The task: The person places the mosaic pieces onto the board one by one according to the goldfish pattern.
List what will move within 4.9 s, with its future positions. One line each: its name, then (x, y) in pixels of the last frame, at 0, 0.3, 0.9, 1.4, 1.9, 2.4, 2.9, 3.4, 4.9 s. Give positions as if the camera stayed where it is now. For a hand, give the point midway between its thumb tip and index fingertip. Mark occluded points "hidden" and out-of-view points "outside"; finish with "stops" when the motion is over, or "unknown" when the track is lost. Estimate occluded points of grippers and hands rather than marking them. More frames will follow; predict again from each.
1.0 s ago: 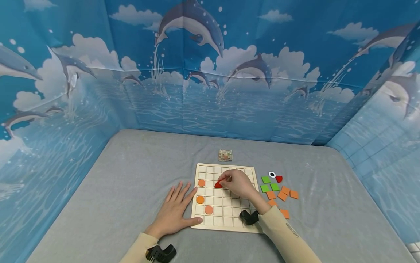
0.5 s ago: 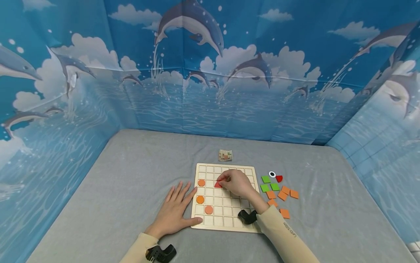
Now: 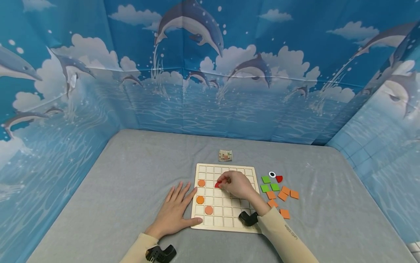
orange square tile: (271, 195) (271, 195) (271, 195) (271, 195) (271, 195) (272, 194) (272, 195) (272, 195) (259, 192)
right hand: (225, 185) (227, 186) (255, 190) (272, 195) (278, 198) (279, 198) (280, 198) (279, 197) (265, 192)

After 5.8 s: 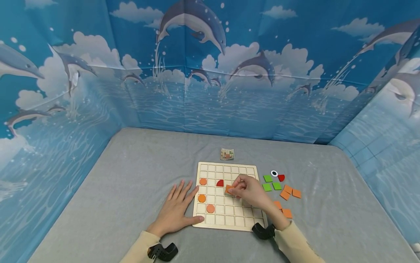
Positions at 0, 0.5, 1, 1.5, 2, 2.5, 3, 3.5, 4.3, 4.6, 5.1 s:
orange square tile: (230, 189) (223, 191) stops
right hand: (237, 190) (231, 191) (228, 189) (228, 189) (229, 190) (232, 192) (252, 191) (267, 204) (275, 211) stops

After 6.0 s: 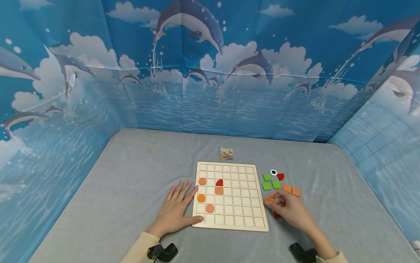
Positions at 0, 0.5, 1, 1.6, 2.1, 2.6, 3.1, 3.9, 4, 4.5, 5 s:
orange square tile: (270, 200) (260, 196) (247, 191) (233, 191) (229, 191) stops
right hand: (274, 201) (265, 198) (252, 194) (239, 192) (235, 193) (235, 192) (234, 189) (236, 191) (237, 191) (255, 194) (274, 198)

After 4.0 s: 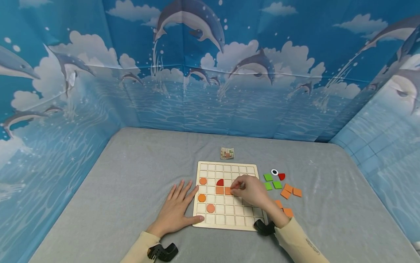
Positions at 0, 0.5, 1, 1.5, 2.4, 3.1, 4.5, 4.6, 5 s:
orange square tile: (278, 204) (278, 204) (278, 204) (278, 204) (276, 202) (274, 202) (246, 191) (244, 192) (239, 192)
right hand: (238, 191) (256, 194) (275, 198) (281, 204) (281, 204) (279, 203) (253, 192) (251, 193) (246, 192)

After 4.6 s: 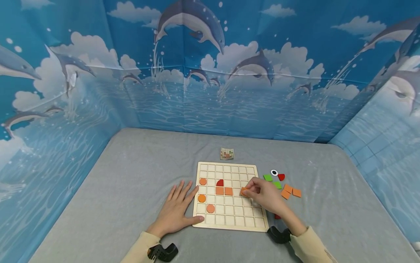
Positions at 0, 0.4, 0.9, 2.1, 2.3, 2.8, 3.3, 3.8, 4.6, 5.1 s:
right hand: (251, 193) (245, 192) (244, 190) (244, 192) (245, 193) (253, 189) (267, 178) (276, 173) (279, 172) (280, 174)

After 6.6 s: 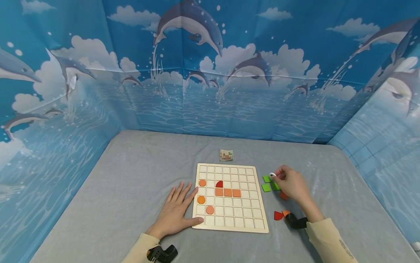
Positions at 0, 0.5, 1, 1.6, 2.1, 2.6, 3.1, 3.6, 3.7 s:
round black-and-white eye tile: (273, 175) (258, 180) (245, 188) (230, 197) (223, 200) (221, 201) stops
right hand: (281, 177) (266, 181) (252, 188) (237, 196) (231, 199) stops

